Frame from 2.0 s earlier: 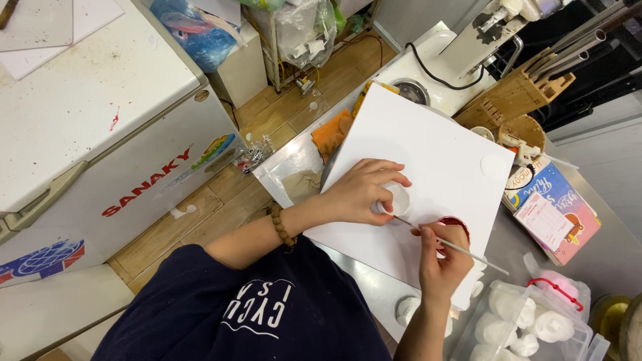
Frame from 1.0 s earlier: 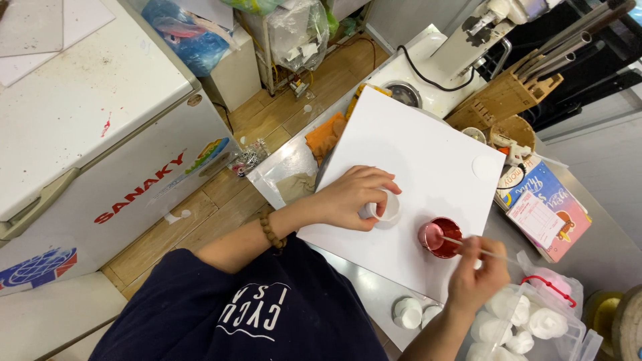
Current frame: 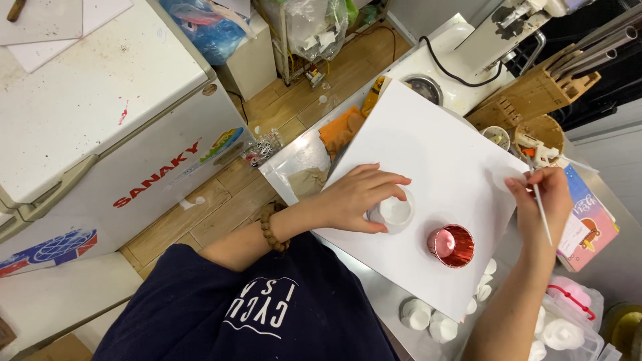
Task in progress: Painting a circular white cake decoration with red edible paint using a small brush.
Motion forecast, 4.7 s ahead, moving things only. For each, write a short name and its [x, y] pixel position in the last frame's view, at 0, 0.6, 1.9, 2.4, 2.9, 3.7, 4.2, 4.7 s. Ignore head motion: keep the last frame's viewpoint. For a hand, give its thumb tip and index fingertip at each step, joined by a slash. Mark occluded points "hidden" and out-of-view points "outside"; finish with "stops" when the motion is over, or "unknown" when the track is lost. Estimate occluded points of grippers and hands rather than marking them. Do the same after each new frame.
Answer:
small paintbrush: [542, 211] [436, 227] [406, 259] [399, 254] [398, 252] [486, 270] [431, 272] [425, 256]
flat white disc: [506, 179] [397, 211] [396, 207] stops
left hand: [381, 231]/[401, 199] [381, 232]/[397, 192] [382, 229]/[379, 212] [381, 222]/[371, 206] [379, 221]/[370, 210] [377, 215]/[371, 210] [380, 221]/[373, 212] [380, 226]/[374, 215]
right hand: [508, 181]/[532, 188] [398, 220]/[423, 209] [393, 232]/[405, 242] [393, 231]/[395, 228] [389, 224]/[394, 231] [465, 245]/[465, 246] [412, 243]/[414, 238] [398, 229]/[399, 226]

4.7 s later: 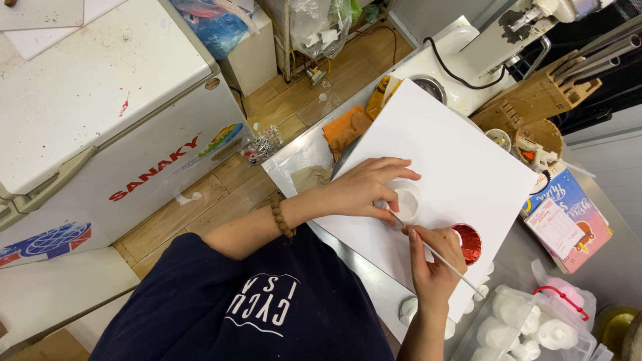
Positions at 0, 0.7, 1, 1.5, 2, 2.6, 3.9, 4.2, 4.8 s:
small paintbrush: [437, 256] [499, 278] [512, 282] [459, 255] [454, 244] [460, 250] [466, 249] [478, 254] [495, 260]
left hand: [391, 225]/[385, 214] [387, 232]/[383, 209] [401, 233]/[393, 213] [398, 217]/[386, 214] [395, 216]/[389, 212] [397, 216]/[387, 211] [400, 234]/[411, 187] [399, 241]/[412, 183] [387, 227]/[416, 179]
right hand: [410, 229]/[411, 226] [472, 246]/[469, 245] [476, 251]/[476, 254] [439, 236]/[441, 232] [427, 226]/[427, 223] [431, 228]/[431, 227] [439, 223]/[438, 225] [447, 229]/[446, 230] [471, 236]/[467, 236]

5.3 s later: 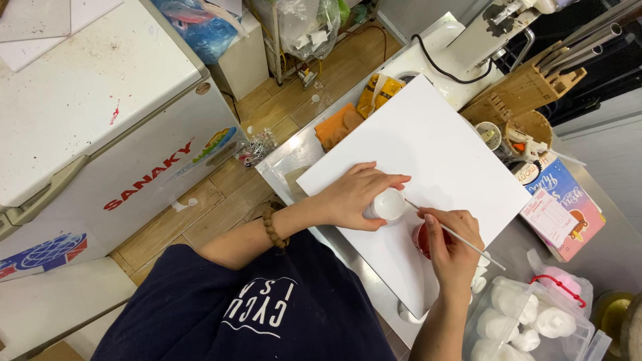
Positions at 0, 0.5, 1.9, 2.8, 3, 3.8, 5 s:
small paintbrush: [453, 234] [461, 238] [448, 242] [447, 235] [447, 235] [475, 250] [485, 275]
left hand: [382, 225]/[408, 176] [383, 226]/[408, 177] [383, 229]/[401, 193] [383, 229]/[405, 188] [383, 229]/[405, 188] [388, 233]/[414, 192] [391, 222]/[409, 174]
right hand: [426, 214]/[423, 210] [429, 217]/[425, 214] [422, 220]/[419, 217] [421, 215]/[418, 214] [421, 214]/[419, 214] [450, 234]/[448, 237] [475, 255]/[479, 244]

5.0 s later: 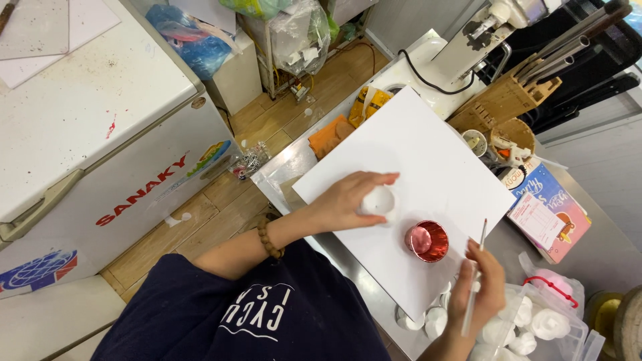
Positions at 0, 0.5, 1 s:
small paintbrush: [475, 276] [489, 249] [452, 215]
white cup-shaped cake decoration: [377, 202] [371, 189] [390, 206]
left hand: [383, 227]/[399, 180] [351, 162]/[383, 164] [379, 188]/[399, 179]
right hand: [465, 257]/[468, 246] [483, 235]/[491, 214] [440, 224]/[445, 217]

